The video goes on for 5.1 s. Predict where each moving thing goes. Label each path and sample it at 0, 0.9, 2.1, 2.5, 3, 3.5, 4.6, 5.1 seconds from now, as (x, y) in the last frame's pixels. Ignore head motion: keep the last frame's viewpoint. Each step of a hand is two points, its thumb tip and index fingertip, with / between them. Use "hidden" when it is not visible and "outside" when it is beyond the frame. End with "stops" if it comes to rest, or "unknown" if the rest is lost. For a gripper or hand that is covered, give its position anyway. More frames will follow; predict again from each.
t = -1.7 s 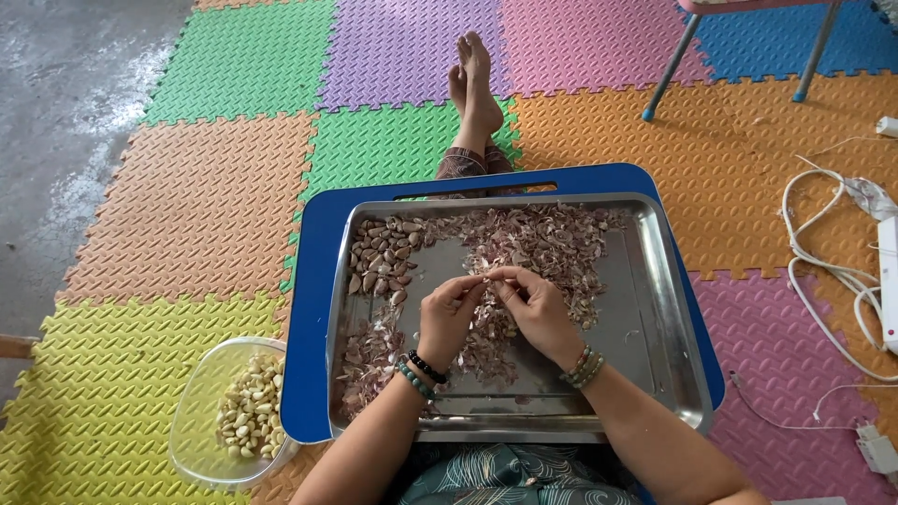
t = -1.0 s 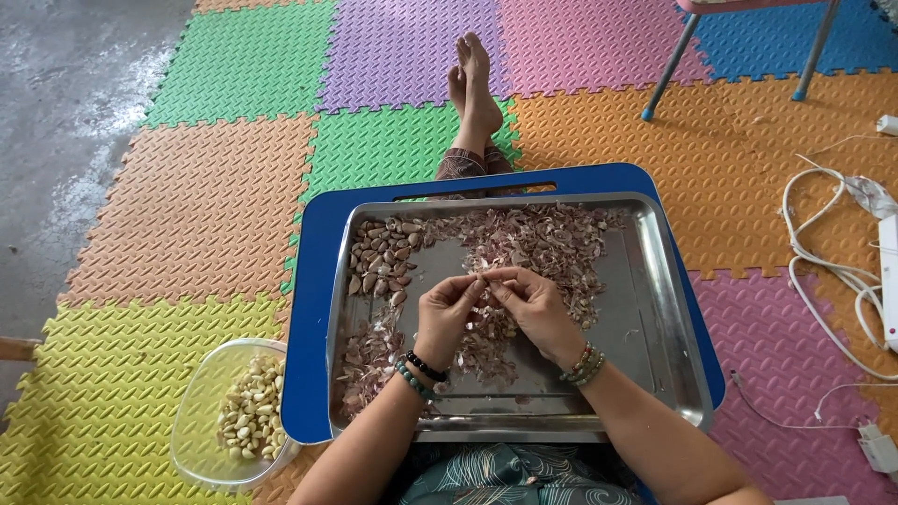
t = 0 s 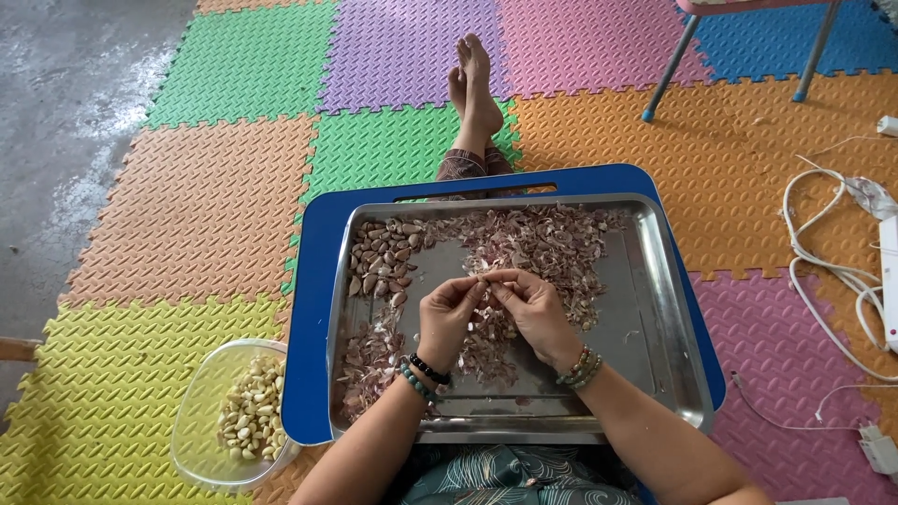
right hand: (490, 279)/(483, 274) (492, 278)/(486, 274) (516, 269)/(506, 266) (502, 277)/(499, 274) (497, 282)/(488, 277) stops

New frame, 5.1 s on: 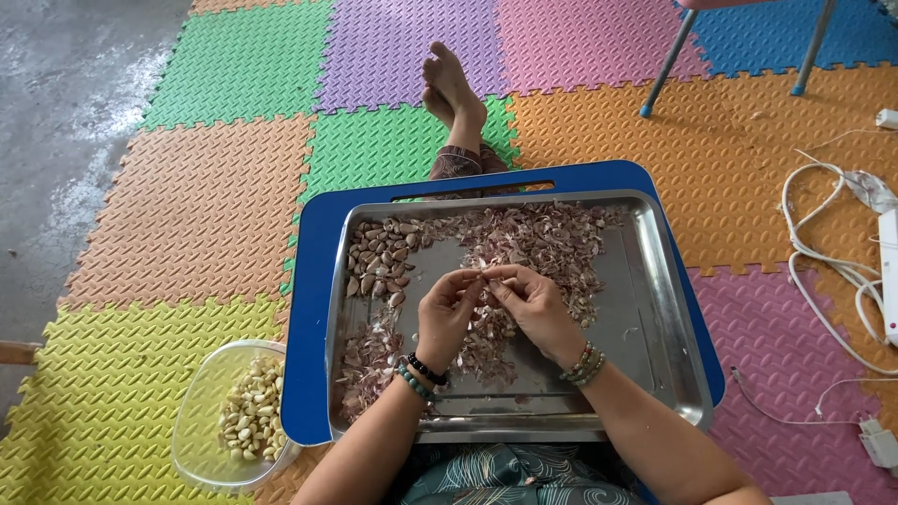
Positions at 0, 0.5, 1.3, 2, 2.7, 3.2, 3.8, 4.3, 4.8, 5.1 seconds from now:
garlic clove: (484, 278) (484, 281) (484, 281) (484, 279) (464, 273) (479, 277) (470, 272) (478, 277) stops
left hand: (477, 284)/(476, 275) (485, 286)/(478, 281) (484, 288)/(480, 281) (482, 284)/(480, 277) (460, 275)/(463, 271) (478, 283)/(479, 277) (463, 275)/(466, 269) (479, 280)/(480, 273) stops

